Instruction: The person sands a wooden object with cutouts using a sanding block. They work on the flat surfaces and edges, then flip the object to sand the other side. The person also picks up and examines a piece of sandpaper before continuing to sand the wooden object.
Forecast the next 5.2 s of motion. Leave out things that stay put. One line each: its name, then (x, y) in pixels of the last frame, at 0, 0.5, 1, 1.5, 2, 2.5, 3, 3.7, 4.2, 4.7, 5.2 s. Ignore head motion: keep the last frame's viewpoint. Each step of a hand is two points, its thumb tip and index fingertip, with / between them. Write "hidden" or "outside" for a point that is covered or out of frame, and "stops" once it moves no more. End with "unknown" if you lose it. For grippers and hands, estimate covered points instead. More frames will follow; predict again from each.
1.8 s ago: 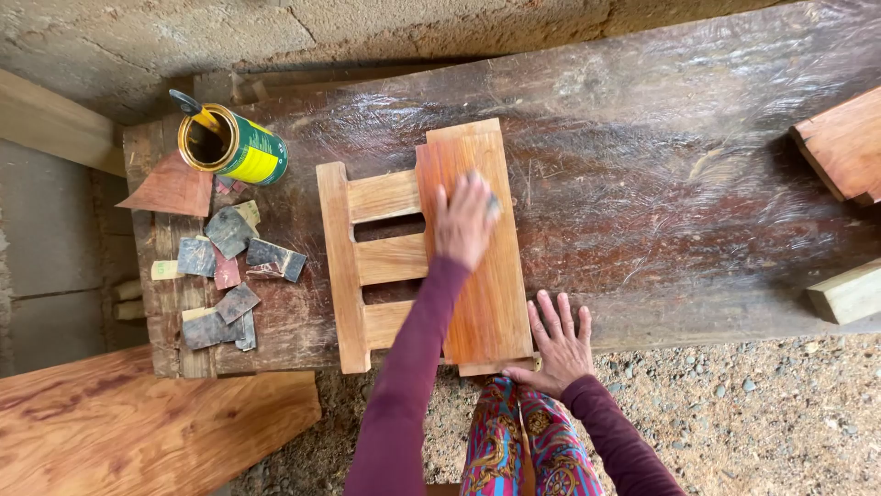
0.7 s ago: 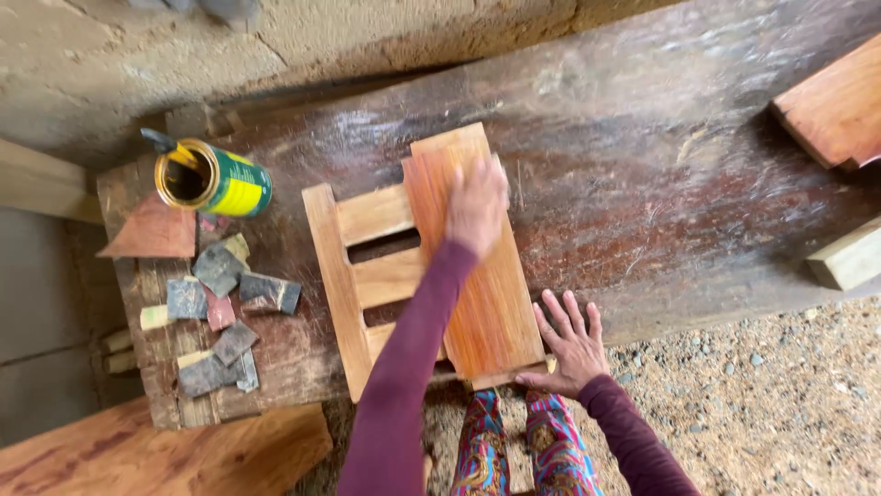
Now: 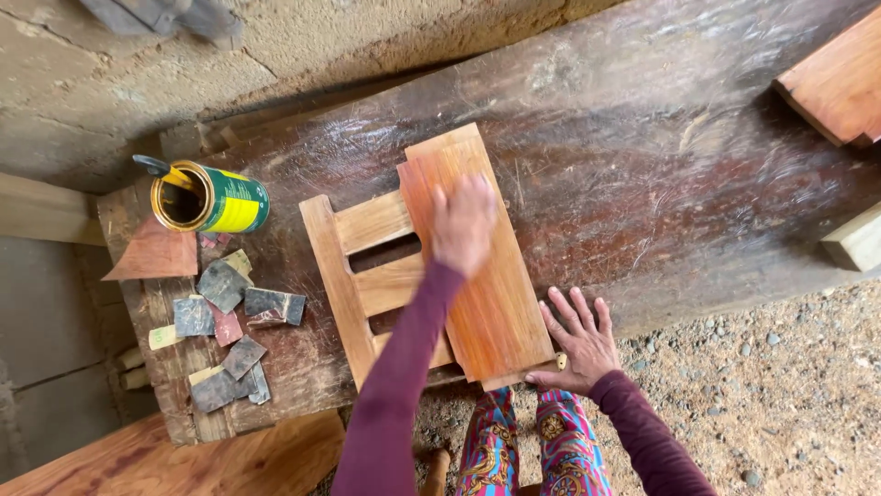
small gray folded sandpaper pad: hidden hidden hidden (422, 188) (415, 172) (436, 207) (441, 236) (471, 344) (492, 352) (504, 317) (514, 280)
left hand: (489, 208)/(488, 189) (496, 285)/(497, 259) (456, 248)/(452, 226) (428, 191)/(418, 171) (424, 181)/(413, 162) (445, 209)/(431, 191) (452, 256)/(444, 235) (486, 360)/(476, 335) (501, 354)/(498, 335) (515, 333)/(515, 312) (519, 295)/(525, 272)

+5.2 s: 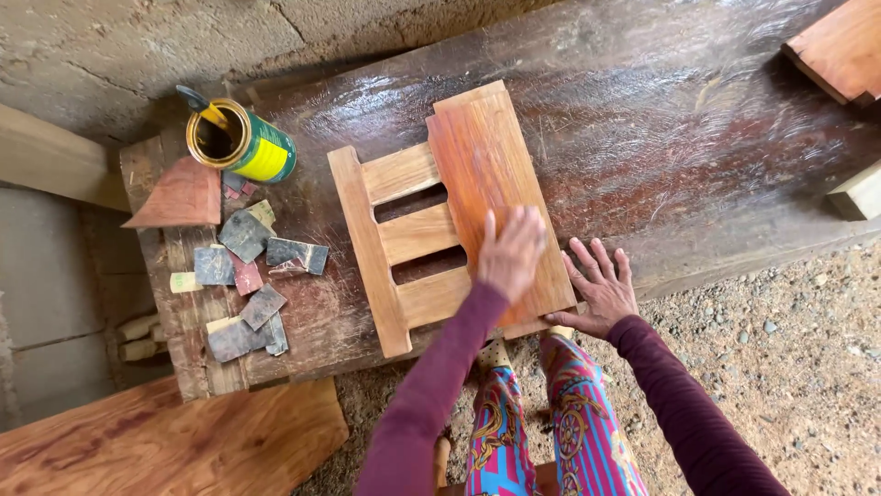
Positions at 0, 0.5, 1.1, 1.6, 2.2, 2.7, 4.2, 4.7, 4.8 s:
small gray folded sandpaper pad: (530, 234) (532, 224) (536, 240) (381, 313) (380, 308) (354, 180) (345, 189) (342, 164) (347, 168)
left hand: (535, 249)/(541, 226) (541, 237)/(539, 215) (544, 249)/(536, 226) (398, 325)/(384, 306) (391, 314)/(380, 294) (364, 184)/(351, 166) (354, 192)/(343, 176) (352, 167)/(338, 151) (358, 179)/(347, 163)
right hand: (549, 322)/(564, 253) (543, 325)/(565, 252) (545, 330)/(562, 253) (506, 306)/(542, 238) (446, 275)/(489, 215) (454, 275)/(492, 216) (456, 280)/(490, 217) (456, 280)/(489, 217) (454, 272)/(489, 211)

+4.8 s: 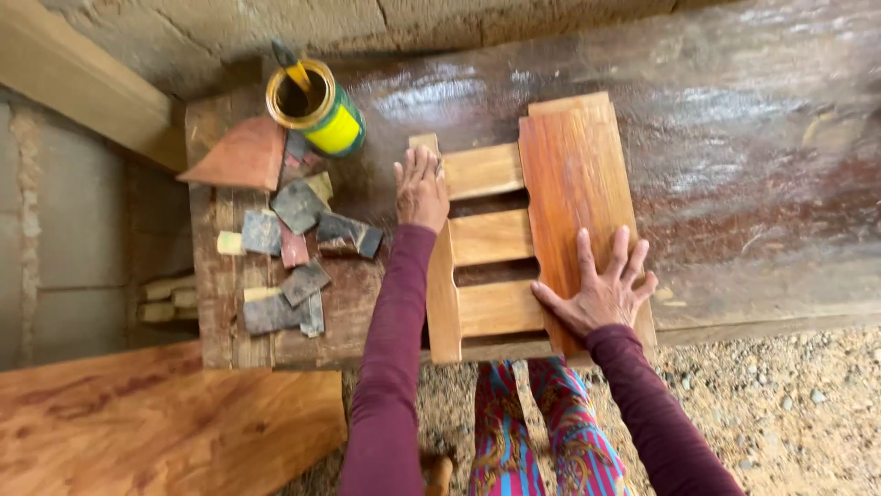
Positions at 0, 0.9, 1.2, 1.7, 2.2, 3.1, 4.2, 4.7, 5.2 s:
wooden panel with slats and cutouts: (531, 230) (531, 230) (531, 230) (531, 230) (531, 230) (530, 234) (581, 291) (542, 270) (540, 272)
small gray folded sandpaper pad: (431, 165) (432, 256) (441, 277) (436, 276) (437, 303) (434, 329) (453, 229) (463, 254) (445, 234)
left hand: (440, 178)/(431, 160) (443, 259)/(436, 239) (451, 289)/(442, 267) (448, 285)/(440, 261) (450, 314)/(442, 289) (452, 344)/(439, 319) (464, 240)/(460, 225) (472, 257)/(460, 243) (456, 242)/(446, 226)
right hand: (536, 288)/(584, 229) (531, 288)/(579, 231) (531, 286)/(577, 227) (545, 277)/(579, 233) (544, 282)/(577, 235) (636, 339)/(651, 339) (528, 407)/(503, 416) (510, 410)/(507, 385) (606, 265)/(625, 229)

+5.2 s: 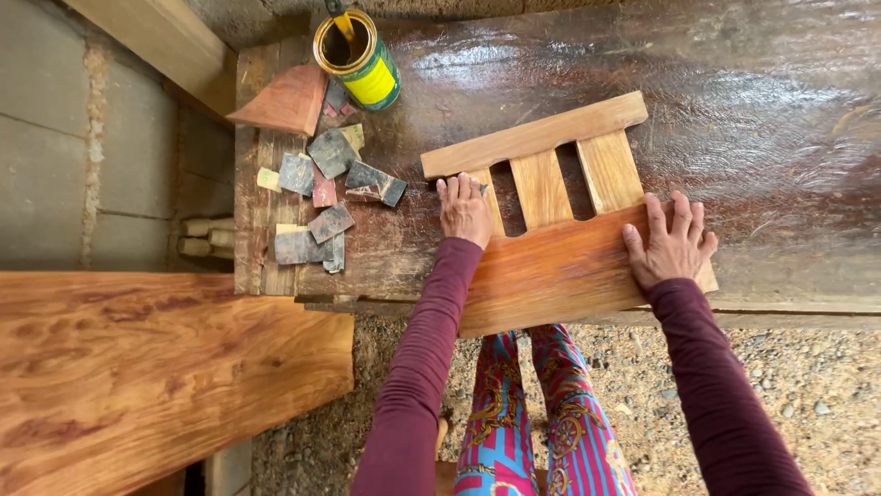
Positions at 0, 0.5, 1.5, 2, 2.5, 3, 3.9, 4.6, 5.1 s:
small gray folded sandpaper pad: (471, 189) (466, 206) (493, 199) (494, 198) (492, 228) (488, 183) (463, 193) (467, 230) (497, 231)
left hand: (481, 198)/(473, 182) (475, 219)/(467, 197) (502, 207)/(497, 193) (501, 206)/(495, 188) (503, 234)/(499, 220) (501, 198)/(494, 180) (474, 205)/(473, 188) (470, 249)/(481, 233) (489, 255)/(506, 238)
right hand: (624, 228)/(648, 195) (621, 231)/(651, 202) (620, 238)/(650, 211) stops

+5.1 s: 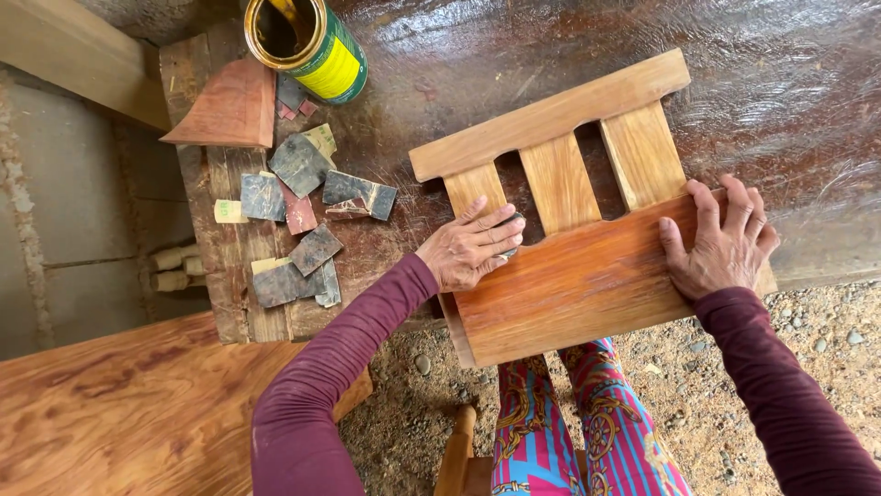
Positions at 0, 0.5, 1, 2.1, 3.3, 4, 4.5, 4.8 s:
wooden panel with slats and cutouts: (580, 215) (580, 215) (580, 215) (580, 215) (564, 201) (559, 210) stops
small gray folded sandpaper pad: (505, 233) (516, 220) (506, 232) (464, 210) (547, 165) (548, 151) (586, 161) (581, 144)
left hand: (500, 263)/(517, 240) (522, 255)/(529, 228) (519, 245)/(512, 219) (476, 217)/(465, 195) (561, 187)/(551, 158) (560, 172)/(553, 153) (600, 175)/(588, 150) (597, 157)/(586, 134)
right hand: (663, 225)/(693, 191) (671, 222)/(699, 182) (667, 221)/(698, 184) (669, 224)/(702, 190) (701, 280)/(749, 260) (684, 253)/(731, 206) (681, 251)/(726, 205) (675, 250)/(720, 204)

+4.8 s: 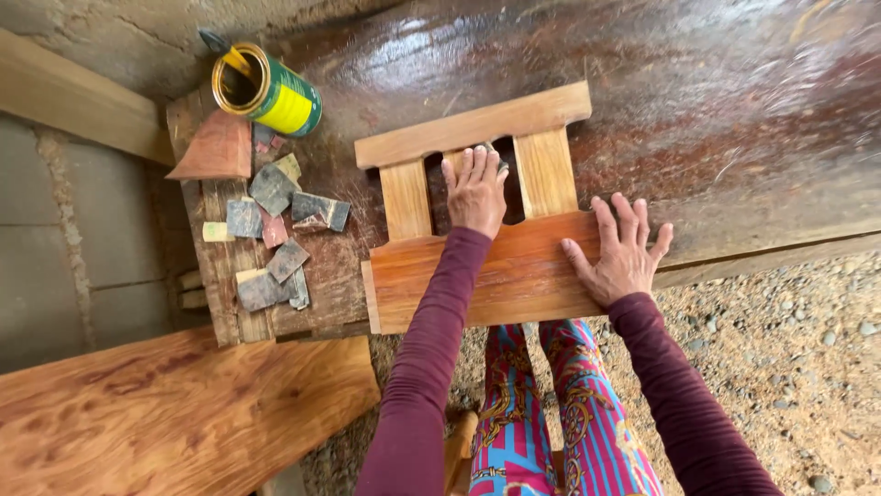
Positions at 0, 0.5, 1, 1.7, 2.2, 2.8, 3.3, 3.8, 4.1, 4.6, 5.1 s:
small gray folded sandpaper pad: (487, 161) (487, 179) (491, 209) (549, 200) (562, 165) (548, 159) (556, 157) (542, 181) (533, 178) (518, 168) (530, 165)
left hand: (502, 171)/(491, 153) (497, 196)/(494, 174) (501, 221)/(497, 196) (564, 211)/(558, 187) (574, 172)/(566, 154) (558, 166)/(552, 148) (565, 170)/(565, 148) (549, 192)/(554, 166) (540, 198)/(544, 177) (523, 187)/(526, 166) (537, 177)/(541, 157)
right hand: (566, 245)/(598, 202) (566, 246)/(597, 203) (567, 244)/(601, 202) (570, 248)/(610, 202) (579, 238)/(629, 195) (571, 244)/(616, 200) (581, 231)/(611, 196) (572, 211)/(597, 178) (567, 211)/(592, 180) (550, 200)/(578, 169) (562, 193)/(591, 160)

